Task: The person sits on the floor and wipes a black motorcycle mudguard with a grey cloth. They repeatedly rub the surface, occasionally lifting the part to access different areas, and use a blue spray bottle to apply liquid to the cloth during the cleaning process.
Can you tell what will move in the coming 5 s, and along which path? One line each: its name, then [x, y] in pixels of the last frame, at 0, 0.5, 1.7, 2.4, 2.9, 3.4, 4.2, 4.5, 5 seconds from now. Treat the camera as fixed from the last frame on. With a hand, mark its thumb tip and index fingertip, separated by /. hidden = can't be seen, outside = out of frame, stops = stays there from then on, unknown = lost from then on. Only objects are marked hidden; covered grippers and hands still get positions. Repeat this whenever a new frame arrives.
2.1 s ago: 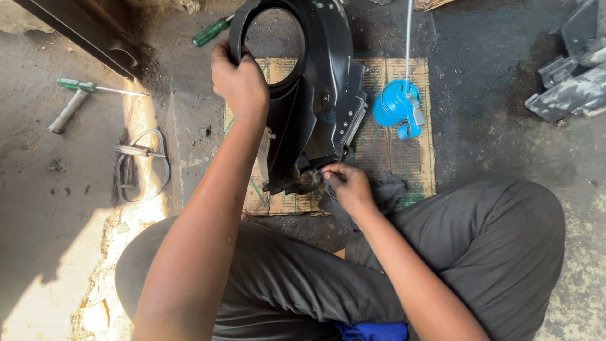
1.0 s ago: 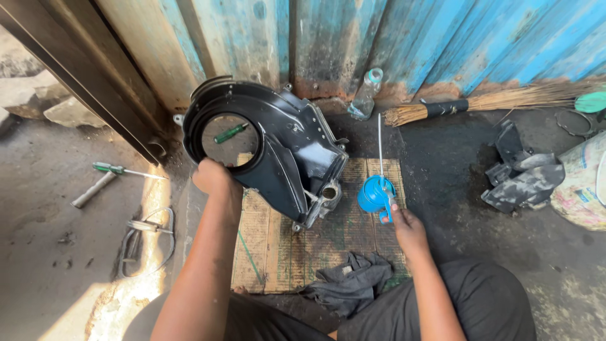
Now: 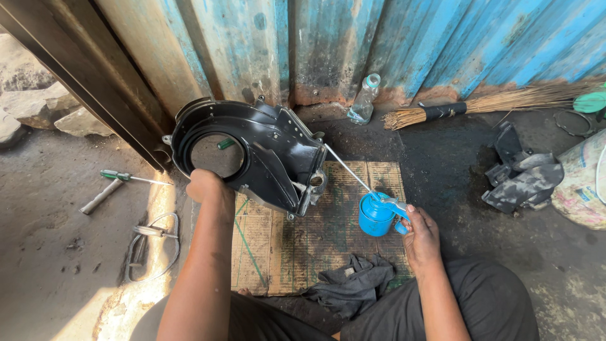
black motorcycle cover with round opening: [258, 154] [258, 154] [268, 157] [254, 185] [254, 184] [258, 187] [261, 186] [271, 208] [267, 203]
blue oil can with long spout: [377, 214] [376, 214] [381, 216] [370, 227] stops
grey cloth: [352, 283] [352, 283] [352, 283] [345, 293] [307, 266] [320, 278] [315, 288] [313, 287] [309, 288]
left hand: [198, 173]/[202, 171] [198, 171]/[201, 172] [207, 156]/[202, 158] [213, 155]/[186, 141] [212, 154]/[188, 141] [216, 157]/[199, 148] [221, 156]/[208, 144] [233, 160]/[229, 157] [230, 157]/[225, 158]
right hand: [410, 209]/[408, 214] [408, 210]/[411, 220] [410, 209]/[406, 220] [310, 282]/[317, 269] [348, 235]/[343, 235] [350, 242]/[350, 240] [326, 239]/[328, 242] [327, 235]/[325, 238] [302, 269]/[299, 262]

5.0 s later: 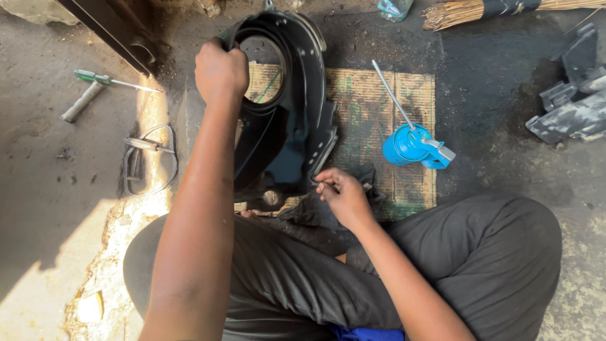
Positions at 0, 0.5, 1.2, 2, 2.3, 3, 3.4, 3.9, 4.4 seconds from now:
black motorcycle cover with round opening: [282, 112] [291, 101] [294, 102] [302, 103] [304, 104] [303, 105] [304, 103] stops
grey cloth: [327, 205] [323, 207] [321, 209] [323, 210] [320, 211] [320, 213] [319, 212] [318, 214] [313, 215]
left hand: [233, 48]/[227, 49] [233, 49]/[225, 47] [238, 50]/[230, 45] [242, 49]/[234, 41] [246, 49]/[238, 40] [246, 49]/[241, 43] [250, 46]/[244, 41] [252, 50]/[243, 38] [255, 47]/[243, 41]
right hand: [321, 187]/[318, 179] [330, 171]/[327, 165] [326, 190]/[313, 171] [333, 194]/[314, 171] [332, 195]/[315, 175] [336, 184]/[332, 174] [326, 174]/[329, 171] [316, 174]/[321, 174] [319, 180]/[319, 177]

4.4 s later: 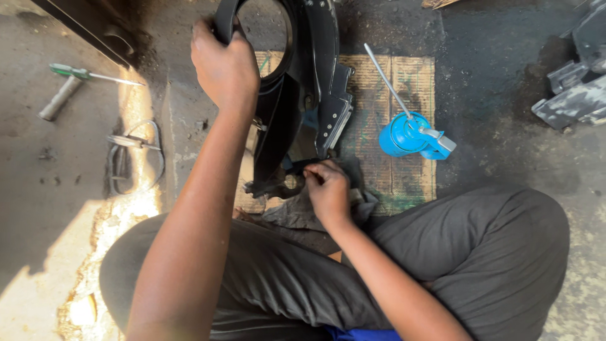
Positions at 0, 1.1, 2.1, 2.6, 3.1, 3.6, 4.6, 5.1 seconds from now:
black motorcycle cover with round opening: [296, 91] [298, 89] [284, 44] [283, 40] [286, 43] [284, 46] [293, 46] [290, 49]
left hand: [233, 28]/[220, 21] [230, 19]/[221, 20] [243, 8]/outside [246, 12]/outside [247, 15]/outside [248, 18]/outside [257, 28]/outside [250, 27]/outside
right hand: [312, 171]/[311, 168] [322, 173]/[319, 171] [321, 148]/[322, 143] [312, 151]/[307, 141] [322, 140]/[320, 133] [312, 150]/[305, 144] [317, 147]/[308, 131] [323, 147]/[317, 137]

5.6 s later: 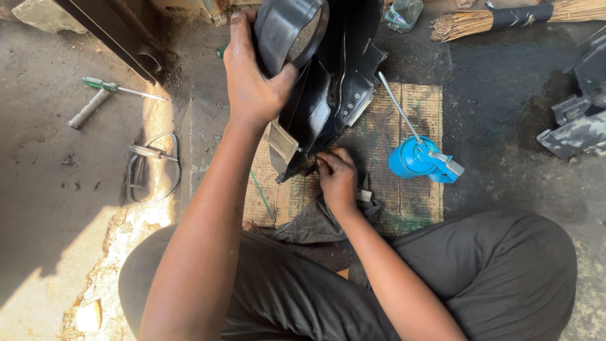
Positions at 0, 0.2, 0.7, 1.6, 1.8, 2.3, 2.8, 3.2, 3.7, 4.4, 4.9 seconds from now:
left hand: [285, 62]/[261, 20] [280, 61]/[255, 16] [271, 54]/[248, 13] [289, 62]/[261, 16] [290, 61]/[254, 12] [286, 56]/[259, 11] [283, 62]/[253, 16] [258, 46]/[230, 15] [268, 57]/[245, 19] [277, 56]/[253, 11] [282, 55]/[247, 6]
right hand: [322, 164]/[318, 152] [327, 178]/[316, 156] [337, 174]/[329, 170] [323, 155]/[327, 150] [322, 155]/[327, 151] [328, 153]/[329, 148] [328, 160]/[328, 151] [333, 171]/[325, 160] [327, 168]/[325, 163] [318, 178]/[315, 174] [316, 168]/[318, 162]

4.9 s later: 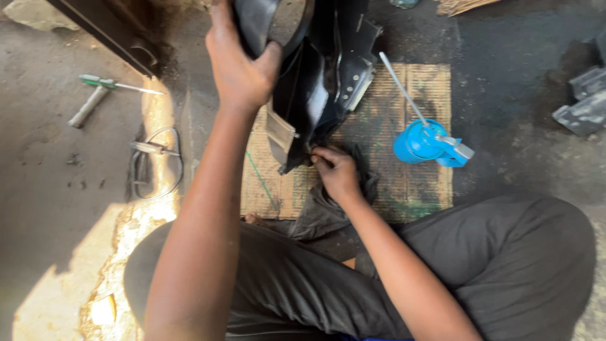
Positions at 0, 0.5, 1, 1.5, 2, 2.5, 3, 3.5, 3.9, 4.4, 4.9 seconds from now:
black motorcycle cover with round opening: [311, 66] [306, 66] [310, 69] [317, 68] [320, 52] [297, 58] [299, 54] [301, 62] [300, 63] [303, 62] [289, 67]
left hand: [270, 42]/outside [264, 45]/outside [273, 53]/[244, 2] [287, 53]/[253, 6] [287, 54]/outside [247, 41]/[222, 4] [247, 37]/outside [251, 39]/outside [254, 40]/outside [256, 45]/[232, 1] [226, 46]/[202, 27]
right hand: [315, 158]/[316, 152] [315, 157]/[315, 152] [326, 155]/[325, 148] [318, 162]/[315, 154] [311, 164]/[306, 150] [331, 158]/[323, 145] [342, 157]/[329, 139] [331, 146]/[339, 140] [337, 144]/[338, 133] [326, 153]/[324, 146] [346, 146]/[346, 141]

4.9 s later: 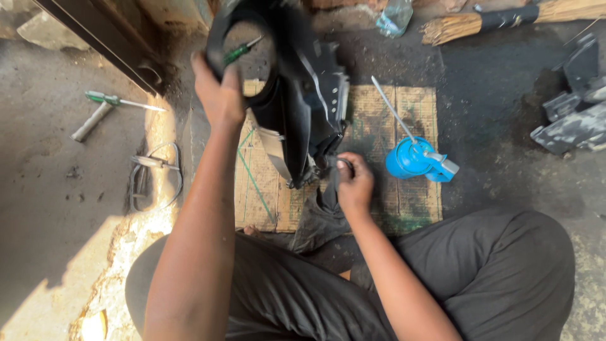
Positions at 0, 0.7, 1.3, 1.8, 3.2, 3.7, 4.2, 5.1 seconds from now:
black motorcycle cover with round opening: [289, 90] [291, 105] [292, 108] [295, 109] [305, 117] [319, 122] [305, 121] [303, 113]
grey cloth: [322, 216] [319, 218] [319, 220] [322, 224] [330, 220] [337, 222] [324, 222] [318, 233]
left hand: [231, 69]/[209, 52] [222, 108]/[211, 101] [223, 105]/[217, 101] [227, 106]/[216, 99] unknown
right hand: [339, 163]/[340, 159] [317, 178]/[318, 171] [327, 201]/[313, 183] [317, 187]/[325, 183] [322, 184]/[329, 181] [330, 186]/[336, 183] [322, 188]/[327, 183] [331, 209]/[315, 193]

